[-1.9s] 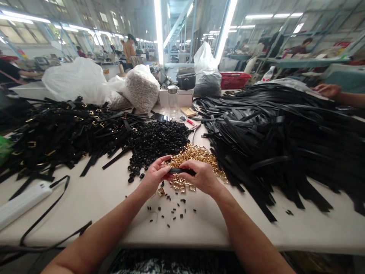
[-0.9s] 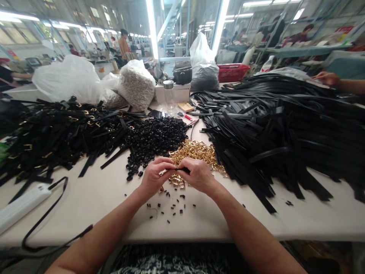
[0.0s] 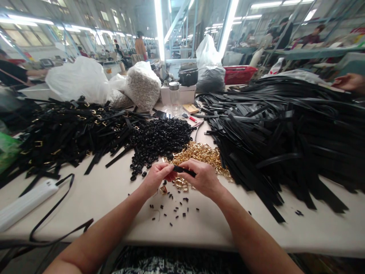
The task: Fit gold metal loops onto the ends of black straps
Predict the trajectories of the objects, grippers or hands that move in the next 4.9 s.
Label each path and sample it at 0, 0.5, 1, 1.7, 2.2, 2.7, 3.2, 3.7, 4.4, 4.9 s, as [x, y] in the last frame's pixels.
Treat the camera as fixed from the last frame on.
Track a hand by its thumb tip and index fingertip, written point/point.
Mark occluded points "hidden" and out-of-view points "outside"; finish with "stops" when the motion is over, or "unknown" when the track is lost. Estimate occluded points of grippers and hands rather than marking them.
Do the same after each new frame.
small black keeper loop: hidden hidden hidden hidden hidden hidden hidden [165, 165] [174, 170] hidden
left hand: [173, 165]/[174, 174] [173, 165]/[174, 172] [171, 165]/[170, 175] [173, 165]/[174, 169] [177, 170]/[176, 171] [173, 169]/[175, 163] [148, 167]/[150, 166] [167, 165]/[166, 163] [175, 169]/[174, 167] [179, 175]/[177, 174]
right hand: [180, 173]/[180, 169] [180, 172]/[179, 167] [186, 168]/[188, 173] [182, 172]/[182, 169] [179, 173]/[178, 169] [180, 171]/[182, 173] [185, 166]/[188, 170] [183, 168]/[184, 172] [179, 171]/[183, 175] [174, 177]/[175, 158]

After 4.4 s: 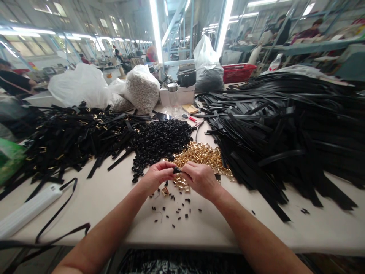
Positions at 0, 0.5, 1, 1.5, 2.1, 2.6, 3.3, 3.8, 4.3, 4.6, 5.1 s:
black strap: [186, 174] [188, 176] [186, 168] [188, 165] [188, 167] [186, 174] [186, 171] [186, 169] [182, 170] [179, 168] [178, 169]
gold metal buckle loop: hidden hidden hidden hidden [169, 160] [170, 166] [172, 165] [180, 166] stops
left hand: [176, 170]/[175, 167] [180, 175]/[178, 174] [173, 167]/[170, 170] [179, 175]/[181, 173] [168, 162]/[168, 158] [171, 165]/[171, 162] [171, 163]/[170, 164] [177, 169]/[175, 171] [174, 168]/[171, 171] [177, 170]/[174, 171] [177, 171]/[174, 168]
right hand: [181, 171]/[184, 175] [175, 177]/[176, 159] [185, 168]/[188, 171] [187, 165]/[188, 168] [186, 168]/[189, 172] [181, 174]/[185, 179] [182, 171]/[185, 176] [181, 171]/[182, 176] [182, 173]/[183, 177] [179, 172]/[183, 179] [179, 173]/[181, 179]

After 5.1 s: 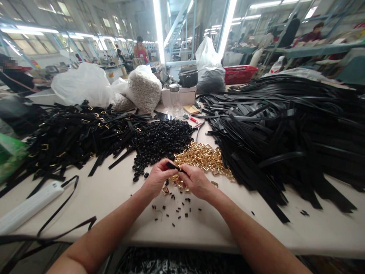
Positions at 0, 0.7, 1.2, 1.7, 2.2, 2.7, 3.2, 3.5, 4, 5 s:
black strap: [179, 169] [179, 172] [182, 170] [181, 173] [183, 169] [186, 175] [189, 174] [182, 167] [181, 152] [172, 153]
left hand: [178, 171]/[174, 168] [177, 173]/[173, 171] [178, 171]/[176, 169] [176, 173]/[175, 170] [176, 171]/[180, 169] [181, 176]/[182, 171] [179, 176]/[179, 173] [177, 173]/[177, 174] [181, 171]/[181, 172] [146, 174]/[146, 174]
right hand: [179, 173]/[181, 179] [179, 175]/[182, 182] [181, 173]/[186, 179] [181, 176]/[183, 182] [185, 172]/[188, 177] [183, 177]/[182, 182] [187, 174]/[186, 174] [186, 167]/[183, 165] [178, 171]/[174, 167] [178, 170]/[179, 173]

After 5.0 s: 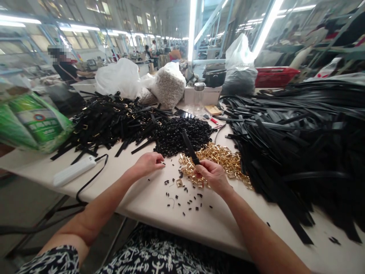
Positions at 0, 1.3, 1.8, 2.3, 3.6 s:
black strap: [191, 148] [191, 151] [191, 155] [192, 152] [182, 159]
small black keeper loop: [164, 164] [191, 162] [194, 165] stops
left hand: [163, 164]/[163, 164] [190, 161]/[189, 160] [194, 169]/[193, 165] [194, 168]/[197, 166] [192, 165]/[194, 161]

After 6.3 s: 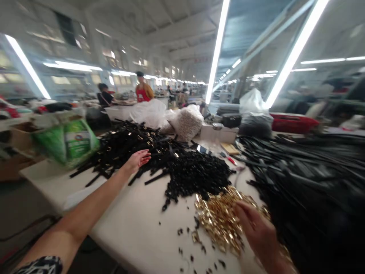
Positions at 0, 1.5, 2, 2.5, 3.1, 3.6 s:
black strap: hidden hidden [217, 212] [220, 219] stops
left hand: [148, 152]/[147, 151] [209, 205]/[211, 202] [212, 211]/[211, 200] [208, 208]/[209, 206] [212, 217]/[213, 212] [203, 199]/[202, 204]

